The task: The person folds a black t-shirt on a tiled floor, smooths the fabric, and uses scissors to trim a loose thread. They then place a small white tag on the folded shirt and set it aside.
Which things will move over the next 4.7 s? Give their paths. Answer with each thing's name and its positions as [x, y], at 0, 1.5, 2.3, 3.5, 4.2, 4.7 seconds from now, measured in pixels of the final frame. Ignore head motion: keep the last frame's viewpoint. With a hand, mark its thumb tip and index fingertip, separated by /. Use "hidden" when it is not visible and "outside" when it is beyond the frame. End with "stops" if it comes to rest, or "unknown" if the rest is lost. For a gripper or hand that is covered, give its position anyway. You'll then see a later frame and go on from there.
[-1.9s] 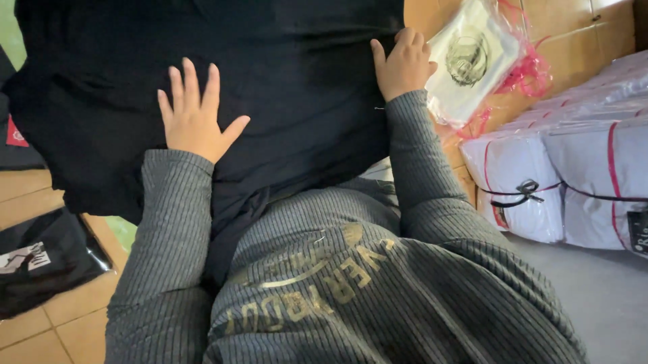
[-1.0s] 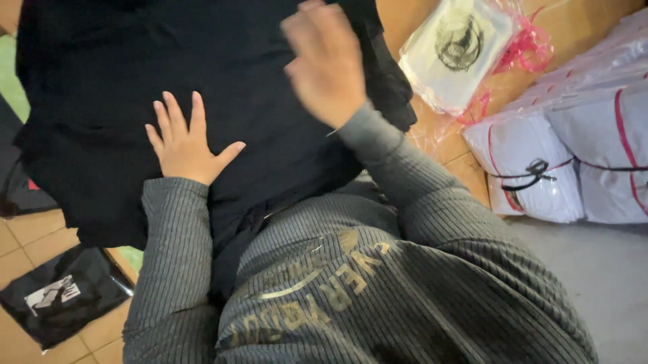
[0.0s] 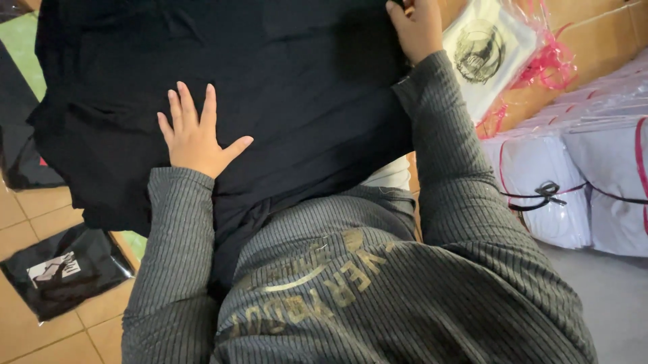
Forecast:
black t-shirt: [258, 96] [262, 99] [261, 101] [309, 81] [321, 75] [268, 107]
left hand: [250, 138]/[208, 87] [250, 138]/[212, 88] [249, 138]/[212, 88] [347, 128]/[341, 114] [360, 118]/[352, 81] [285, 90]/[270, 75]
right hand: [391, 1]/[404, 7] [323, 57]/[334, 22] [325, 76]/[339, 22] [356, 66]/[353, 72] [347, 86]/[347, 58] [306, 169]/[278, 153]

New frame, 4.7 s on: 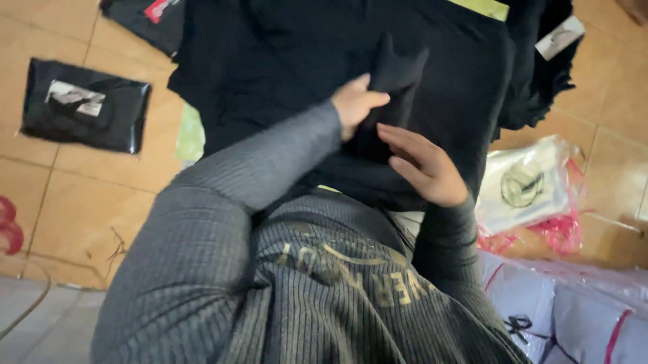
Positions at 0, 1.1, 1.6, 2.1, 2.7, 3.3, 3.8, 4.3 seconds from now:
black t-shirt: [385, 96] [279, 76] [369, 92] [366, 82] [363, 88] [369, 80] [375, 86] [356, 99]
small white tag: hidden hidden hidden hidden hidden hidden [321, 82] [312, 97]
left hand: [399, 96]/[391, 78] [222, 42]/[209, 28] [316, 83]/[315, 34] [343, 74]/[326, 27] [324, 76]/[291, 28] [333, 49]/[323, 42] [288, 88]/[327, 89] [316, 50]/[341, 43]
right hand: [392, 159]/[378, 132] [328, 82]/[331, 63] [448, 108]/[479, 87] [419, 77]/[441, 55] [423, 110]/[447, 89] [429, 73]/[436, 78] [439, 140]/[426, 129] [375, 101]/[376, 107]

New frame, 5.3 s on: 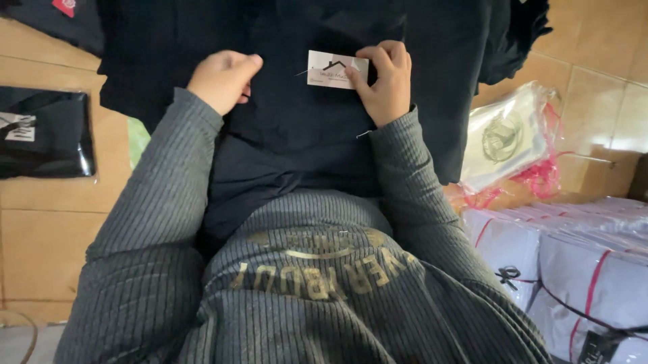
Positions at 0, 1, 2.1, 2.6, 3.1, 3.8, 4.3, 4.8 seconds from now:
black t-shirt: [319, 76] [328, 71] [31, 127] [65, 121] [65, 139] [92, 141] [81, 141] [91, 132]
small white tag: [337, 70] [337, 71] [44, 90] [59, 124] [74, 146] [97, 145] [89, 142] [96, 150]
left hand: [258, 56]/[243, 76] [313, 77]/[298, 60] [26, 125]/[18, 122] [49, 145]/[30, 159] [74, 168]/[74, 175] [85, 169]/[79, 179] [91, 152]/[38, 143] [45, 109]/[36, 112]
right hand: [349, 66]/[359, 55] [373, 57]/[362, 57] [402, 44]/[389, 48] [400, 40]/[388, 43] [398, 41]/[388, 46] [393, 45]/[387, 48] [388, 43]/[382, 48] [378, 45]/[372, 51]

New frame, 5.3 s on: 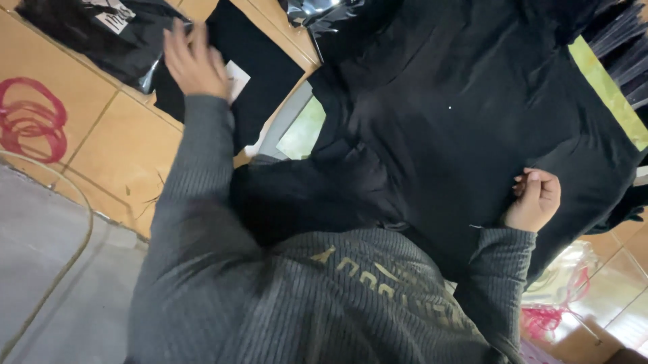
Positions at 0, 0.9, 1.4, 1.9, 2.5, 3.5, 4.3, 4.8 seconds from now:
black t-shirt: [466, 126] [455, 154] [446, 160] [455, 169] [453, 168] [468, 143] [456, 144] [455, 157]
left hand: [217, 55]/[206, 27] [410, 177]/[419, 133] [338, 186]/[325, 174] [355, 203]/[339, 176] [336, 237]/[323, 212] [445, 74]/[449, 45] [391, 84]/[372, 91] [371, 107]/[363, 101]
right hand: [537, 172]/[528, 175] [453, 122]/[456, 115] [575, 227]/[589, 238] [422, 238]/[431, 220] [443, 240]/[435, 223] [574, 248]/[563, 251] [573, 245]/[565, 246] [575, 267]/[562, 275]

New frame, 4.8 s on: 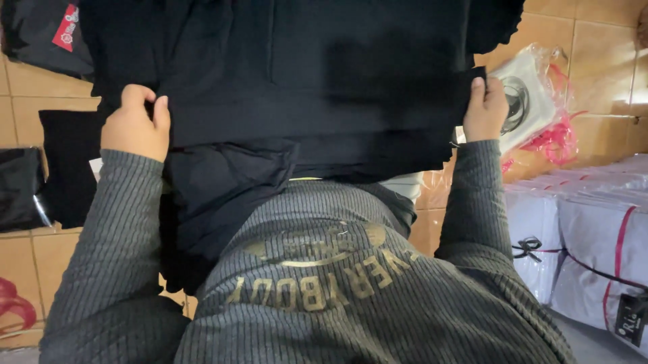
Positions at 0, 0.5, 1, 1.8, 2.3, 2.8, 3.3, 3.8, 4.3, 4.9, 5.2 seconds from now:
black t-shirt: [309, 76] [305, 78] [300, 67] [274, 59] [258, 34] [278, 50] [298, 57] [303, 49] [302, 50] [294, 57] [286, 60]
left hand: [160, 99]/[149, 100] [166, 110]/[157, 108] [245, 104]/[223, 55] [211, 82]/[179, 38] [213, 88]/[174, 49] [203, 86]/[195, 87] [191, 96]/[202, 92] [186, 86]/[201, 88] [182, 85]/[198, 87] [193, 90]/[187, 93] [186, 90]/[180, 87]
right hand: [481, 80]/[478, 96] [466, 91]/[466, 111] [344, 128]/[347, 86] [310, 42]/[303, 35] outside outside [443, 60]/[447, 56] [434, 69]/[445, 58] [327, 82]/[347, 35] [392, 88]/[420, 49] [391, 62]/[420, 21]

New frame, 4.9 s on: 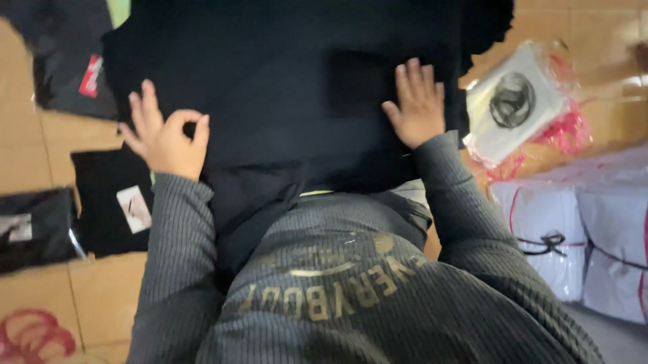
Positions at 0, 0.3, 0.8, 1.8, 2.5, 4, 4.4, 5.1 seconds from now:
black t-shirt: [294, 81] [287, 85] [302, 77] [310, 69] [320, 74] [290, 41] [297, 84] [313, 73]
left hand: [204, 121]/[199, 125] [198, 123]/[193, 121] [152, 9]/outside unknown
right hand: [390, 99]/[412, 60] [386, 75]/[409, 34] [443, 9]/outside [468, 2]/outside [477, 52]/[468, 37] unknown

